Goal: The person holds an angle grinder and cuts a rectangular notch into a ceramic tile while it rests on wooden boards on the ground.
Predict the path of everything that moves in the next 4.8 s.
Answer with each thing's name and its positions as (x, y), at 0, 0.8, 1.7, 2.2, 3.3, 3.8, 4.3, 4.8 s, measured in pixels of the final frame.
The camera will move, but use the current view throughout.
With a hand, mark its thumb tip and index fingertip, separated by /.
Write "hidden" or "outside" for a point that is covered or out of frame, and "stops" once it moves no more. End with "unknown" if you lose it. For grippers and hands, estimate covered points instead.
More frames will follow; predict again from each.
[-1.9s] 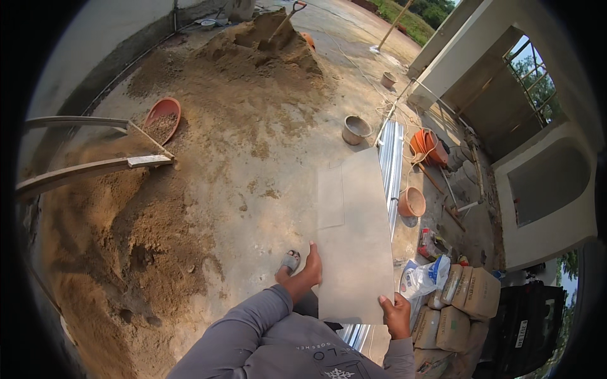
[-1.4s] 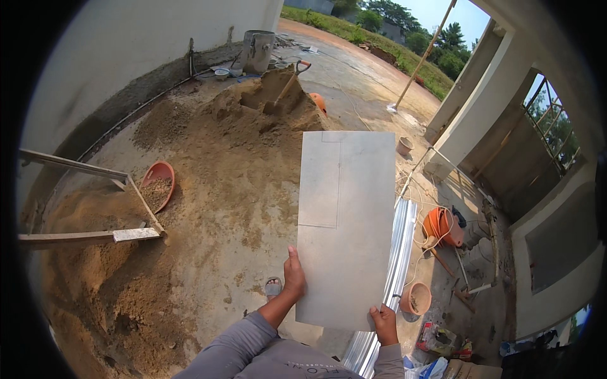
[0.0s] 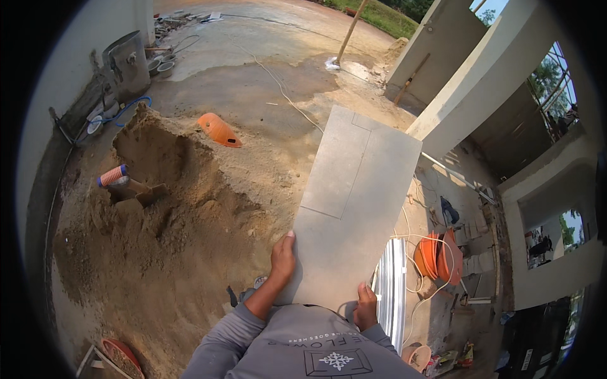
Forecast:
large grey ceramic tile with pencil markings: (351, 210) (344, 100) (313, 39) (291, 30) (240, 15) (229, 9) (217, 6) (211, 6)
left hand: (288, 233)/(296, 240) (311, 108)/(314, 116) (295, 41)/(298, 46) (277, 34)/(279, 38) (232, 17)/(234, 20) (220, 11)/(222, 14) (210, 8)/(212, 10) (205, 7)/(206, 8)
right hand: (363, 285)/(356, 292) (359, 140)/(356, 146) (327, 53)/(322, 57) (305, 41)/(302, 44) (252, 19)/(251, 22) (239, 11)/(237, 13) (227, 8)/(226, 9) (219, 6)/(218, 9)

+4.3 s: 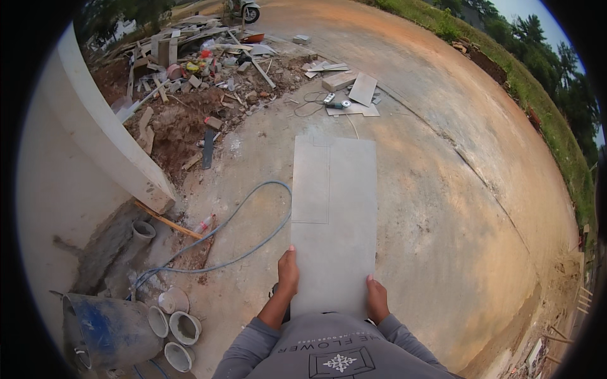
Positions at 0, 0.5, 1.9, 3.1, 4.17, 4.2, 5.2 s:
large grey ceramic tile with pencil markings: (334, 224) (342, 155) (311, 86) (327, 89) (338, 91) (338, 91) (337, 99)
left hand: (291, 247)/(301, 251) (303, 140)/(307, 150) (298, 61)/(297, 66) (324, 64)/(323, 66) (332, 73)/(330, 75) (332, 73)/(330, 75) (328, 85)/(328, 88)
right hand: (370, 277)/(361, 286) (358, 168)/(352, 179) (319, 66)/(315, 72) (330, 74)/(327, 78) (337, 86)/(334, 90) (338, 86)/(335, 91) (347, 85)/(349, 90)

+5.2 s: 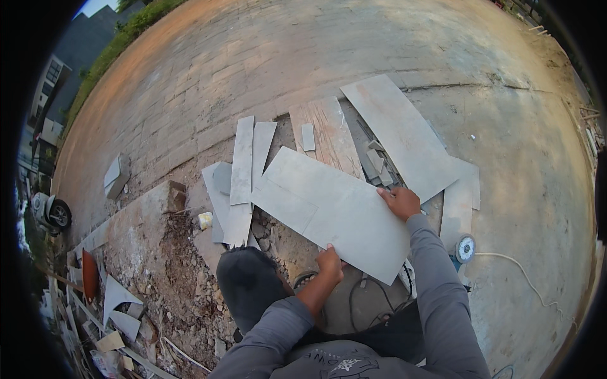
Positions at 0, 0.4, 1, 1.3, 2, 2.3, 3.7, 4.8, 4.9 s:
large grey ceramic tile with pencil markings: (334, 210) (348, 201) (344, 178) (338, 183) (339, 180) (342, 181) (333, 166) stops
teal corded angle grinder: (459, 258) (459, 258) (459, 258) (459, 258) (459, 258) (459, 258) (456, 267) (430, 222) (422, 216)
left hand: (326, 243)/(332, 245) (354, 232)/(360, 233) (308, 197)/(310, 191) (253, 201)/(253, 203) (264, 201)/(264, 208) (267, 184)/(270, 189) (234, 150)/(229, 136) (419, 232)/(400, 227) (414, 227)/(397, 229)
right hand: (379, 193)/(391, 196) (419, 221)/(432, 223) (414, 186)/(418, 189) (414, 191)/(413, 200) (409, 209)/(418, 209) (475, 271)/(481, 268) (445, 278)/(453, 282) (420, 236)/(425, 234) (412, 233)/(417, 228)

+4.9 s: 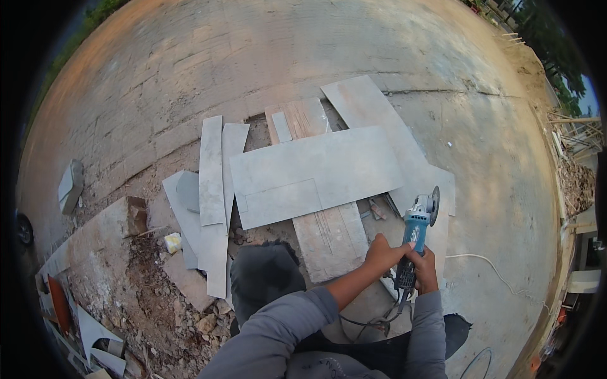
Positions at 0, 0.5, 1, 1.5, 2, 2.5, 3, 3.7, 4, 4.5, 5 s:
large grey ceramic tile with pencil markings: (317, 175) (317, 175) (317, 175) (317, 175) (316, 169) (304, 169) (311, 189) (293, 194) (310, 197) (310, 203) (312, 201)
teal corded angle grinder: (415, 233) (400, 209) (369, 203) (369, 212) (446, 213) (473, 222) (473, 226) (481, 232) (494, 245) (487, 237) (469, 219)
left hand: (410, 245)/(388, 244) (409, 217)/(400, 212) (379, 207)/(363, 201) (374, 217)/(357, 206) (256, 218)/(270, 214) (236, 206)/(246, 202) (231, 169)/(242, 171) (216, 138)/(224, 149) (251, 130)/(256, 145) (254, 137)/(250, 151) (284, 233)/(279, 241)
right hand: (408, 250)/(410, 243) (387, 245)/(399, 226) (352, 241)/(363, 219) (354, 246)/(359, 228) (428, 234)/(429, 225) (458, 236)/(455, 229) (459, 243)/(453, 234) (469, 243)/(464, 238) (482, 256)/(476, 251) (477, 248)/(469, 244) (458, 230)/(451, 227)

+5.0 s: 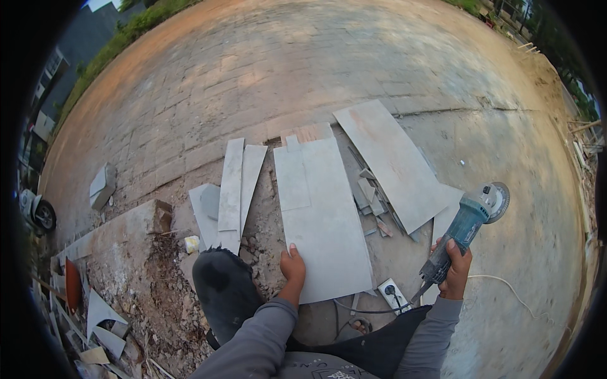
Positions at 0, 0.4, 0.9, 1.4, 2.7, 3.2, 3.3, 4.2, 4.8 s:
large grey ceramic tile with pencil markings: (321, 217) (331, 212) (329, 202) stops
teal corded angle grinder: (465, 227) (465, 232) (406, 226) (350, 218) (343, 167) (316, 164) (312, 163) (299, 159) (301, 157)
left hand: (293, 244)/(290, 253) (304, 240)/(298, 246) (383, 236)/(372, 223) (360, 222)/(354, 213) (339, 217)/(335, 222) (318, 220)/(297, 209) (321, 232)/(298, 215) (318, 241)/(293, 218) (320, 241)/(295, 218)
right hand: (452, 239)/(448, 237) (450, 249)/(445, 244) (390, 249)/(389, 238) (337, 250)/(345, 234) (329, 183)/(337, 185) (302, 181)/(312, 180) (298, 180)/(310, 179) (285, 174)/(300, 172) (288, 171)/(300, 171)

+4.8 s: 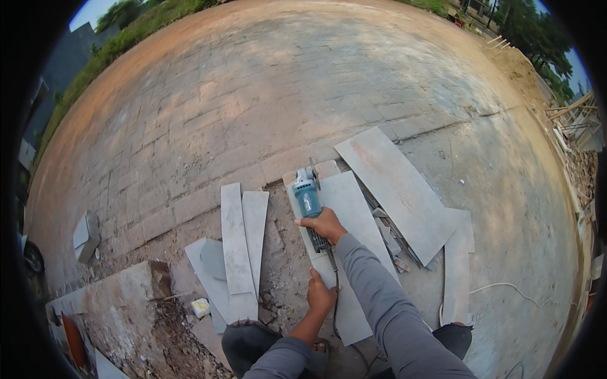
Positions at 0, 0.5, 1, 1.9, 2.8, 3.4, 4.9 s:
teal corded angle grinder: (309, 204) (308, 204) (310, 204) (310, 206) (312, 210) (314, 212) (316, 219)
right hand: (298, 223)/(309, 218) (298, 223)/(308, 219) (300, 224)/(310, 220) (301, 226)/(311, 221) (303, 229)/(315, 226) (304, 233)/(315, 229) (307, 240)/(319, 235)

